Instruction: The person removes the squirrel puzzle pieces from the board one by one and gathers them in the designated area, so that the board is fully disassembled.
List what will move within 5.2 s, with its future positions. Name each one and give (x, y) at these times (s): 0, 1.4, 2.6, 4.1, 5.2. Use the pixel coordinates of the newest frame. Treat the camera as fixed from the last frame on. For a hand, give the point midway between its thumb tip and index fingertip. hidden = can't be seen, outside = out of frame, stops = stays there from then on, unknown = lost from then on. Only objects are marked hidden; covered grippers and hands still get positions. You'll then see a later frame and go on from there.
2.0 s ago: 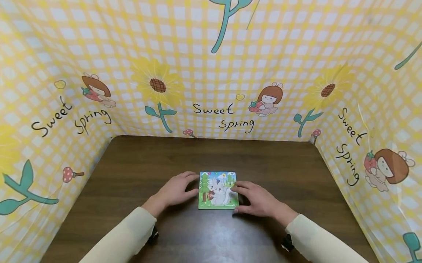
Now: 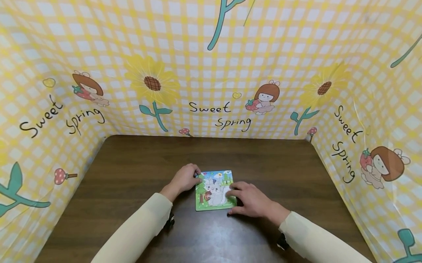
green treetop corner puzzle piece: (204, 180) (202, 178) (155, 179) hidden (147, 180)
left hand: (194, 177) (196, 173) (148, 173) (156, 165) (211, 173)
right hand: (220, 202) (203, 200) (211, 198) (212, 198) (225, 199)

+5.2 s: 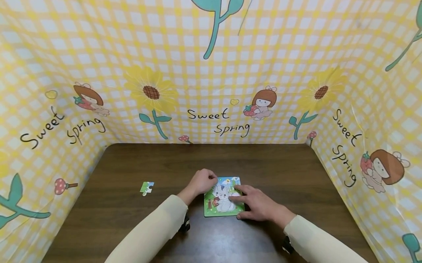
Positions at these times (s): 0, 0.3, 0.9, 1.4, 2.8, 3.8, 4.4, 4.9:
blue sky puzzle piece: (223, 185) (223, 185) (223, 185) (222, 184) (209, 176) (168, 186) stops
left hand: (211, 179) (211, 179) (209, 179) (209, 180) (198, 172) (158, 181) (159, 182) (163, 179)

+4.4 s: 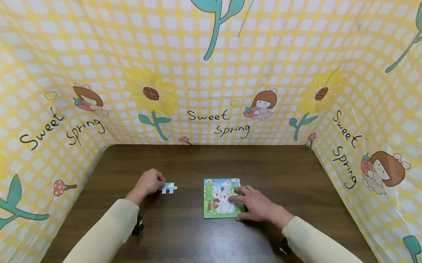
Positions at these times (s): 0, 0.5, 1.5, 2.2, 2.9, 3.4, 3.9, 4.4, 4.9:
green and blue corner puzzle piece: (233, 186) (233, 186) (233, 186) (233, 186) (234, 186) (235, 185) (230, 181) (209, 184) (187, 187)
left hand: (158, 183) (162, 180) (218, 181) (221, 180) (222, 184) (225, 180) (219, 176) (200, 176) (179, 180)

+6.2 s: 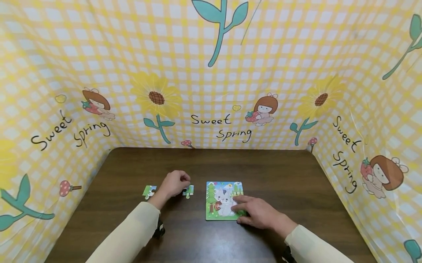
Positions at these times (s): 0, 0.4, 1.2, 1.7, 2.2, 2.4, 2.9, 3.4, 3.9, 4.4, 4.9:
left hand: (183, 181) (201, 193) (205, 197) (204, 196) (206, 194) (207, 191) (205, 193) stops
right hand: (227, 213) (223, 208) (219, 212) stops

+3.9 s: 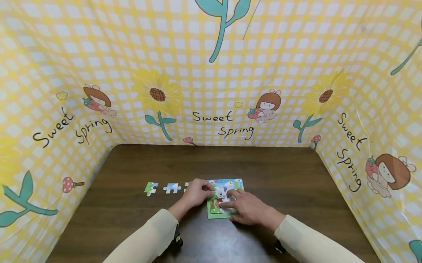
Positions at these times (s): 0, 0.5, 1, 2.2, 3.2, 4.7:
green, brown and white puzzle piece: (217, 196) (217, 196) (217, 196) (216, 198) (178, 200) (147, 208)
left hand: (206, 191) (207, 191) (206, 192) (207, 191) (168, 192) (140, 201)

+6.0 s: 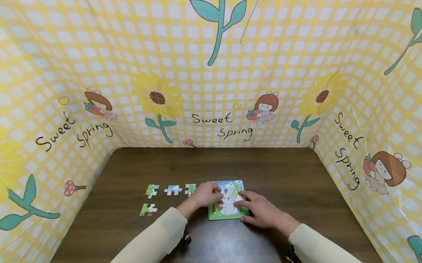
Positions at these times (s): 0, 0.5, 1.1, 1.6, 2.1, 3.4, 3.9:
white squirrel puzzle piece: (227, 199) (227, 199) (227, 199) (227, 198) (229, 197) (178, 205) (170, 209)
left hand: (215, 193) (216, 194) (217, 195) (216, 195) (219, 192) (170, 197) (163, 203)

